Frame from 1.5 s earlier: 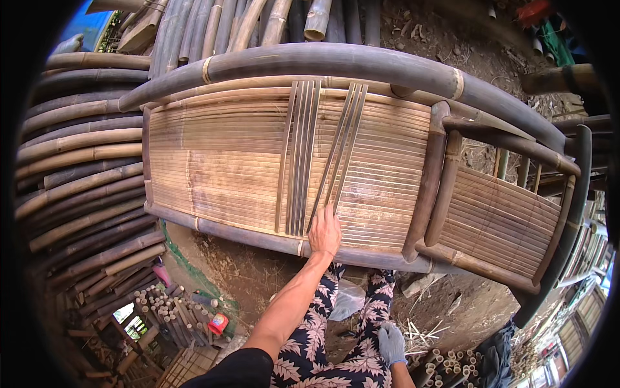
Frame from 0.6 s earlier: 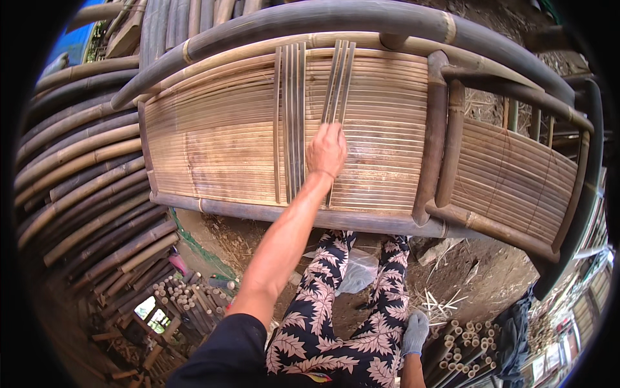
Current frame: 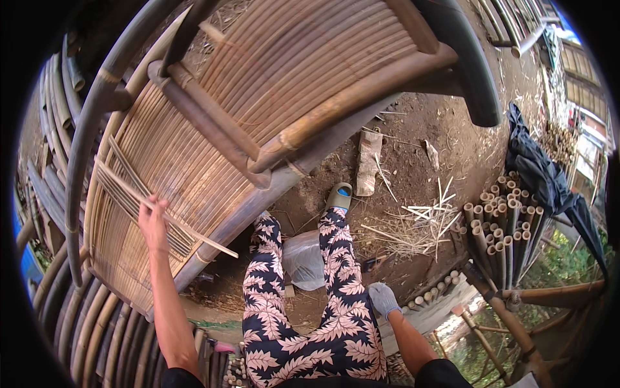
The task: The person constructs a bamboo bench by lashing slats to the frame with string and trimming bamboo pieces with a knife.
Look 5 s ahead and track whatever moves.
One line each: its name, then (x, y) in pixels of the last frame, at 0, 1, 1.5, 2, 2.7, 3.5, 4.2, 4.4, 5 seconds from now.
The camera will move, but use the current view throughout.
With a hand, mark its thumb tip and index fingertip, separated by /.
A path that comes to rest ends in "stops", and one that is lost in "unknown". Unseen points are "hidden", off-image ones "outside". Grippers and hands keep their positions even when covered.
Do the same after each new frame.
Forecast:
thin bamboo slat: (165, 214) (297, 278) (310, 218) (300, 233) (335, 270) (198, 278) hidden hidden hidden
large knife with wooden handle: hidden hidden (293, 76) (338, 145) (413, 293) hidden hidden hidden hidden
left hand: (161, 202)/(159, 196) (218, 221)/(227, 222) (324, 271)/(322, 265) (307, 255)/(311, 255) (327, 306)/(336, 305) (218, 387)/(225, 352) unknown
right hand: (371, 288)/(370, 286) (363, 310)/(358, 308) (365, 179)/(367, 168) (331, 123)/(327, 112) (413, 300)/(421, 293) (330, 387)/(372, 349) unknown

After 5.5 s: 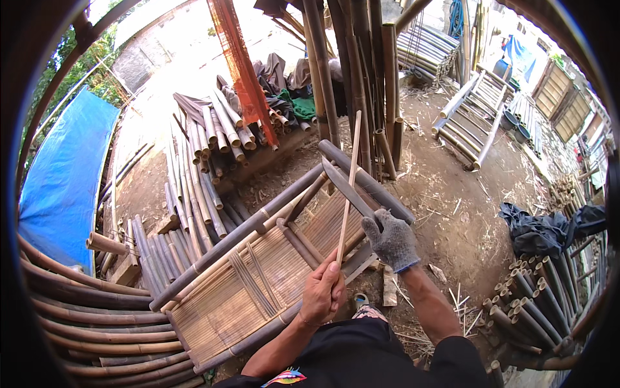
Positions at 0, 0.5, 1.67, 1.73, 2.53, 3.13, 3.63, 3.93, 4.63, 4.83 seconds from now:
thin bamboo slat: (348, 196) (353, 231) (352, 207) (351, 208) (325, 219) (341, 221) (306, 239) (331, 201) (324, 239) (330, 212)
large knife with wooden handle: (361, 206) (378, 182) (362, 214) (364, 210) (371, 187) (358, 198) (414, 183) (338, 224) (437, 179) (344, 220)
left hand: (334, 263)/(343, 247) (317, 310)/(332, 293) (336, 269)/(339, 252) (336, 275)/(340, 258) (305, 275)/(324, 261) (316, 279)/(333, 263) (287, 302)/(301, 288) (315, 258)/(325, 242) (293, 321)/(309, 305) (312, 271)/(319, 257)
right hand: (362, 220)/(375, 224) (380, 196)/(390, 201) (356, 236)/(369, 241) (362, 226)/(375, 233) (379, 208)/(390, 214) (361, 215)/(375, 224) (416, 179)/(413, 198) (340, 240)/(360, 240) (428, 172)/(425, 192) (354, 233)/(364, 234)

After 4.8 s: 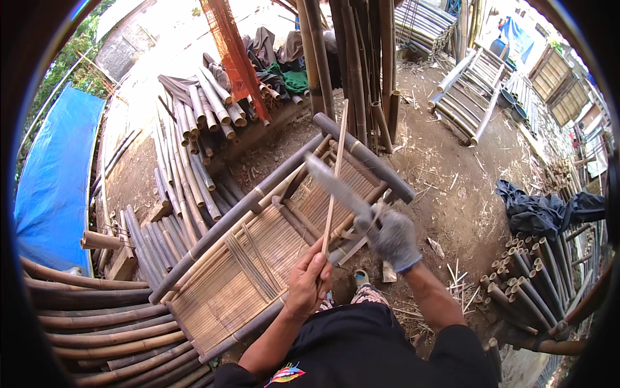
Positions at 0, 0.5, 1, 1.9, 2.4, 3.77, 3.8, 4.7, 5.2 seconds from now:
thin bamboo slat: (333, 192) (346, 205) (323, 196) (294, 218) (332, 221) (371, 193) (369, 193) (314, 211) (305, 214)
large knife with wooden handle: (352, 201) (366, 182) (374, 173) (330, 199) (362, 170) (382, 159) (381, 155) (392, 136) (375, 150)
left hand: (317, 258)/(324, 241) (321, 283)/(329, 262) (308, 273)/(311, 255) (282, 260)/(300, 246) (307, 268)/(324, 251) (368, 207)/(370, 197) (365, 208)/(367, 198) (298, 233)/(306, 219) (281, 258)/(284, 238)
right hand: (361, 214)/(370, 214) (365, 199)/(380, 202) (378, 194)/(388, 200) (342, 216)/(363, 219) (357, 190)/(372, 196) (384, 173)/(395, 178) (383, 172)/(394, 177) (374, 151)/(380, 160) (372, 143)/(376, 162)

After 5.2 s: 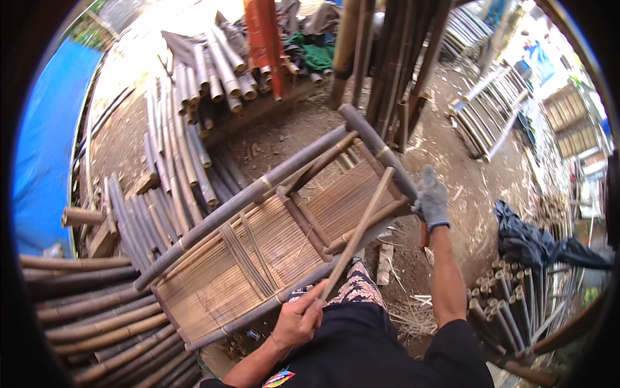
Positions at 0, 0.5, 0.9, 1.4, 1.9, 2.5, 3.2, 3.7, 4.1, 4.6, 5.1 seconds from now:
thin bamboo slat: (347, 254) (241, 297) (282, 313) (298, 232) (333, 181) (345, 185) (339, 182) stops
large knife with wooden handle: (424, 184) (315, 219) (279, 213) (278, 218) stops
thin orange string: hidden hidden hidden hidden hidden hidden (384, 170) (384, 170) (384, 170) (364, 187) (374, 155)
left hand: (315, 301)/(319, 278) (249, 301)/(248, 301) (287, 318)/(285, 322) (289, 230)/(290, 238) (333, 177)/(329, 185) (351, 178)/(343, 187) (342, 177)/(338, 184) (338, 178)/(334, 188) (339, 181)/(337, 174) (359, 179)/(342, 178) (341, 176)/(340, 170)
right hand: (421, 174)/(418, 192) (330, 222)/(330, 217) (279, 223)/(283, 216) (306, 216)/(302, 202) (363, 268)/(366, 264) (371, 228)/(369, 224) (340, 168)/(347, 171) (339, 172)/(345, 174) (348, 167)/(346, 159) (378, 192)/(380, 192) (353, 167)/(354, 168)

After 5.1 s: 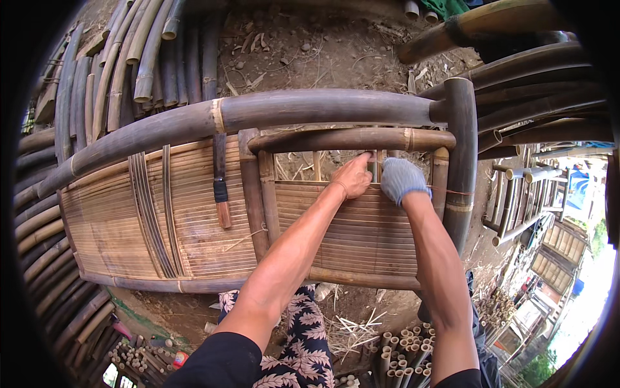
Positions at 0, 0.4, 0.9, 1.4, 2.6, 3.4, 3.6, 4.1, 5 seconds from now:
thin orange string: (441, 189) (388, 194) (422, 223) (434, 248) (456, 220) (442, 222) stops
thin orange string: hidden hidden hidden hidden hidden (370, 162) (336, 184) (323, 180) (328, 193)
left hand: (367, 173)/(370, 159) (380, 193)/(382, 194) (370, 179)/(365, 164) (377, 188)/(376, 184) (333, 213)/(320, 202) (310, 164)/(311, 157) (311, 177)/(311, 175) (318, 175)/(317, 176) (315, 184)/(319, 173)
right hand: (395, 176)/(394, 176) (393, 194)/(395, 184) (517, 330)/(519, 330) (393, 207)/(399, 215) (541, 298)/(539, 298) (463, 188)/(462, 182) (371, 169)/(373, 176) (330, 176)/(329, 173) (335, 224)/(354, 216)

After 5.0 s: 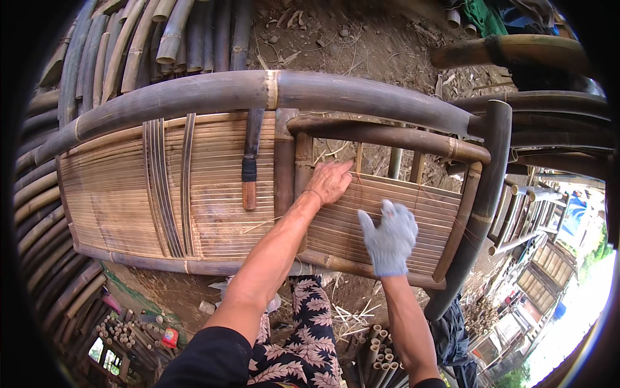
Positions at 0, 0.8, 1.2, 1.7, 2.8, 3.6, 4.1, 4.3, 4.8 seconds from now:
thin bamboo slat: (187, 184) (187, 184) (187, 184) (187, 184) (193, 230) (313, 282) (309, 252) (311, 252) (316, 250)
large knife with wooden handle: (250, 159) (250, 159) (250, 159) (250, 159) (278, 231) (318, 314) (330, 282) (329, 278) (336, 283)
left hand: (349, 174)/(352, 163) (364, 178)/(363, 179) (362, 176)/(361, 175) (237, 172)/(227, 164) (194, 231)/(201, 232) (303, 289)/(303, 282) (307, 254)/(308, 250) (310, 254)/(311, 250) (315, 252)/(315, 248)
right hand: (369, 218)/(388, 212) (446, 137)/(432, 158) (371, 222)/(379, 230) (388, 337)/(392, 337) (270, 266)/(280, 256) (309, 311)/(303, 310) (323, 279)/(319, 280) (323, 275)/(319, 276) (329, 282)/(324, 282)

